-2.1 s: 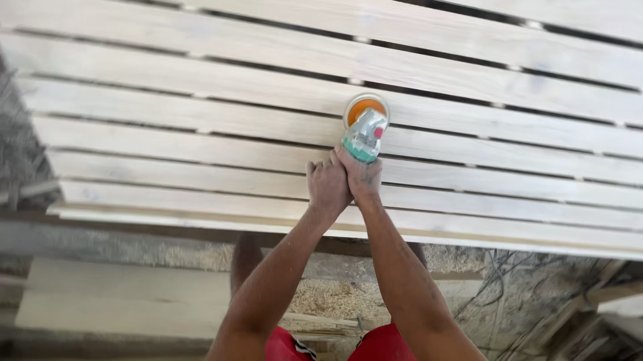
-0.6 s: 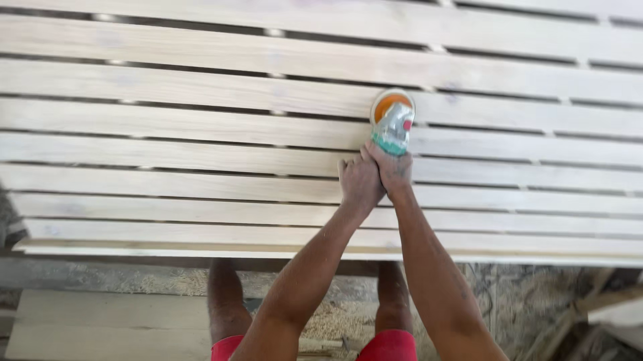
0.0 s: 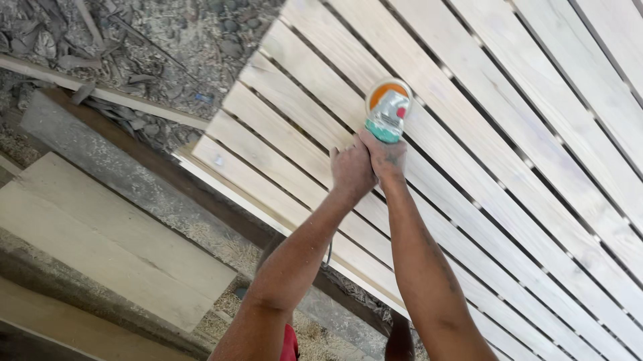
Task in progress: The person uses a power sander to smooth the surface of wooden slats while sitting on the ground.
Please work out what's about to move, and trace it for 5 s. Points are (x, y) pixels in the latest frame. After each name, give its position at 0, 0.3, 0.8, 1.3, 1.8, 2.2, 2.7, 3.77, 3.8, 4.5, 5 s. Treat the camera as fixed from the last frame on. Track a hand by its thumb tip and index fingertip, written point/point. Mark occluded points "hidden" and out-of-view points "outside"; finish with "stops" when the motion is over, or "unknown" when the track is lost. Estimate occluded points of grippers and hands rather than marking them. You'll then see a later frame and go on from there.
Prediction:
green and silver power sander with orange disc: (386, 121) (316, 58) (314, 74) (403, 155) (499, 200) (584, 221) outside (395, 128) (385, 121) outside (369, 68)
left hand: (377, 167)/(360, 142) (320, 112)/(298, 88) (318, 124)/(291, 98) (382, 197)/(369, 171) (467, 234)/(460, 206) (542, 250)/(540, 224) (615, 261)/(624, 249) (376, 167)/(364, 146) (370, 161)/(357, 140) (305, 46)/(283, 11) (357, 118)/(339, 84)
right hand: (363, 132)/(368, 135) (293, 75)/(305, 85) (295, 93)/(305, 99) (377, 163)/(380, 168) (486, 205)/(478, 206) (574, 221)/(561, 220) outside (370, 133)/(374, 136) (360, 127)/(366, 131) outside/(293, 5) (342, 73)/(347, 86)

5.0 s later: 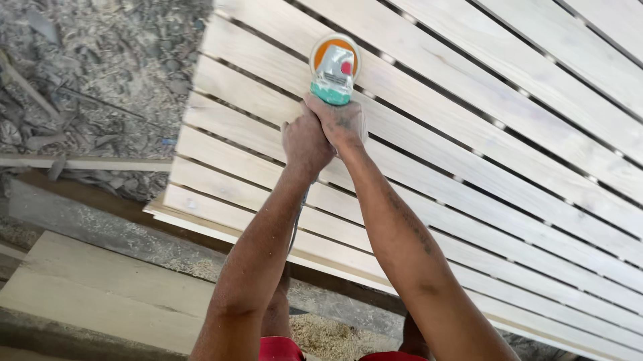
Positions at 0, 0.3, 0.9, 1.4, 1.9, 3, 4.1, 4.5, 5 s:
green and silver power sander with orange disc: (333, 83) (423, 113) (562, 138) outside (581, 144) (249, 35) (505, 124) (350, 57) (269, 28)
left hand: (337, 133)/(309, 106) (415, 164)/(391, 132) (528, 183)/(517, 150) (616, 174)/(622, 158) (533, 172)/(531, 152) (265, 90)/(234, 71) (471, 164)/(466, 142) (351, 115)/(328, 89) (277, 87)/(248, 58)
right hand: (307, 98)/(317, 106) (401, 126)/(401, 133) (548, 145)/(536, 148) outside (573, 145)/(557, 143) (220, 53)/(232, 62) (484, 132)/(478, 132) (326, 77)/(334, 80) (239, 45)/(252, 49)

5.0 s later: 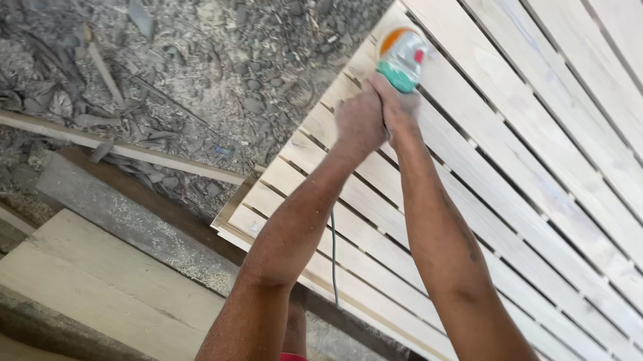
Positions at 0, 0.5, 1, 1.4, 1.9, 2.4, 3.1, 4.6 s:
green and silver power sander with orange disc: (400, 69) (447, 112) (546, 178) (620, 205) outside outside (541, 140) (581, 135)
left hand: (384, 120)/(367, 89) (425, 155)/(412, 128) (503, 219)/(500, 195) (572, 244)/(570, 217) outside (622, 249)/(631, 226) (506, 183)/(499, 157) (534, 182)/(532, 152)
right hand: (372, 77)/(374, 82) (421, 120)/(417, 125) (530, 185)/(515, 189) (610, 209)/(586, 209) outside outside (521, 145)/(508, 150) (561, 142)/(541, 150)

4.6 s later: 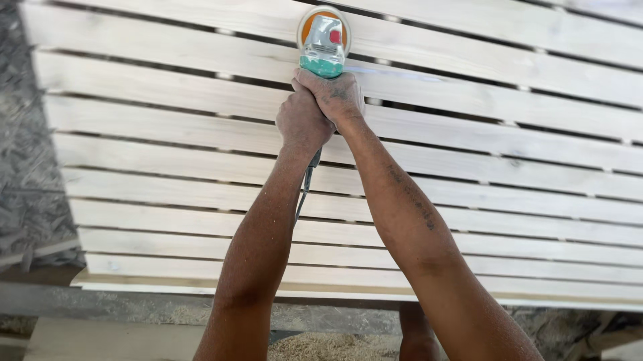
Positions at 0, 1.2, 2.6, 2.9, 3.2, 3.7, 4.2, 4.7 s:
green and silver power sander with orange disc: (323, 55) (543, 2) (131, 4) (122, 6) outside (358, 1) (461, 9) outside
left hand: (333, 114)/(308, 93) (509, 65)/(502, 36) (167, 58)/(117, 33) (161, 60)/(117, 38) (216, 57)/(178, 32) (359, 60)/(334, 25) (447, 69)/(428, 24) (535, 42)/outside
right hand: (298, 75)/(312, 87) (522, 8)/(509, 24) (337, 150)/(354, 135) (325, 149)/(342, 134) (319, 146)/(335, 132) (516, 201)/(542, 213) (478, 171)/(507, 176) (472, 175)/(501, 182)

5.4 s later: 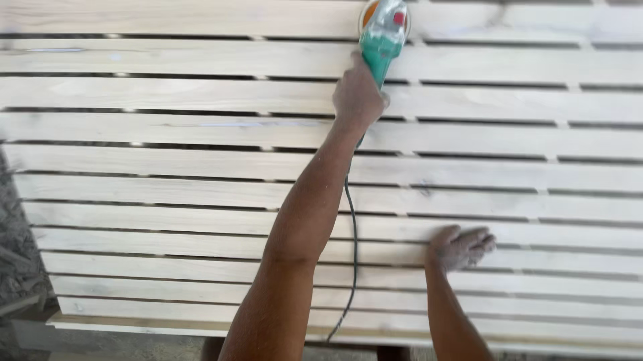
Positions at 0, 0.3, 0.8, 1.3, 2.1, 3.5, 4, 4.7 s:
green and silver power sander with orange disc: (381, 44) (302, 63) (194, 78) (139, 55) (238, 87) (356, 104) (210, 125) (117, 126)
left hand: (384, 99)/(361, 62) (319, 110)/(288, 82) (216, 124)/(183, 103) (164, 98)/(130, 82) (257, 135)/(232, 111) (361, 157)/(336, 125) (226, 165)/(198, 144) (144, 165)/(112, 147)
right hand: (457, 224)/(489, 231) (351, 174)/(378, 157) (372, 191)/(400, 180) (377, 198)/(403, 189) (390, 194)/(419, 180) (395, 221)/(426, 206) (344, 224)/(378, 209) (357, 231)/(388, 218)

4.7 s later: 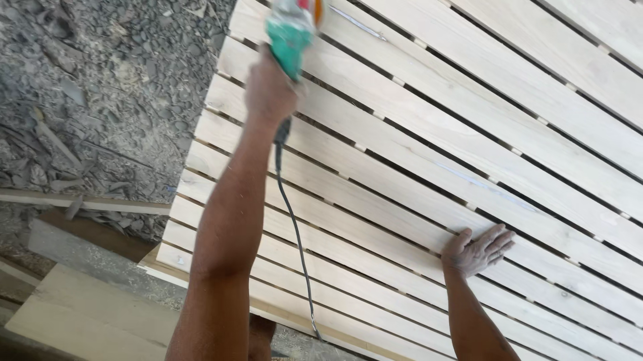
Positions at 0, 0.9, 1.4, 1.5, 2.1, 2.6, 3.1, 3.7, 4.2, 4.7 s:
green and silver power sander with orange disc: (289, 30) (528, 105) (578, 162) (544, 168) (352, 118) (214, 90) (430, 188) (544, 246) (312, 181) (225, 206)
left hand: (298, 84)/(274, 53) (502, 158)/(488, 105) (542, 210)/(537, 166) (515, 214)/(508, 168) (352, 171)/(331, 142) (238, 132)/(203, 109) (427, 235)/(405, 202) (523, 277)/(507, 257) (318, 217)/(299, 201) (239, 238)/(217, 226)
right hand: (470, 226)/(504, 225) (561, 288)/(604, 286) (560, 292)/(598, 291) (571, 297)/(613, 304) (430, 241)/(468, 232) (438, 254)/(475, 249) (461, 263)/(458, 246) (544, 255)/(512, 244) (290, 186)/(309, 185) (202, 221)/(222, 216)

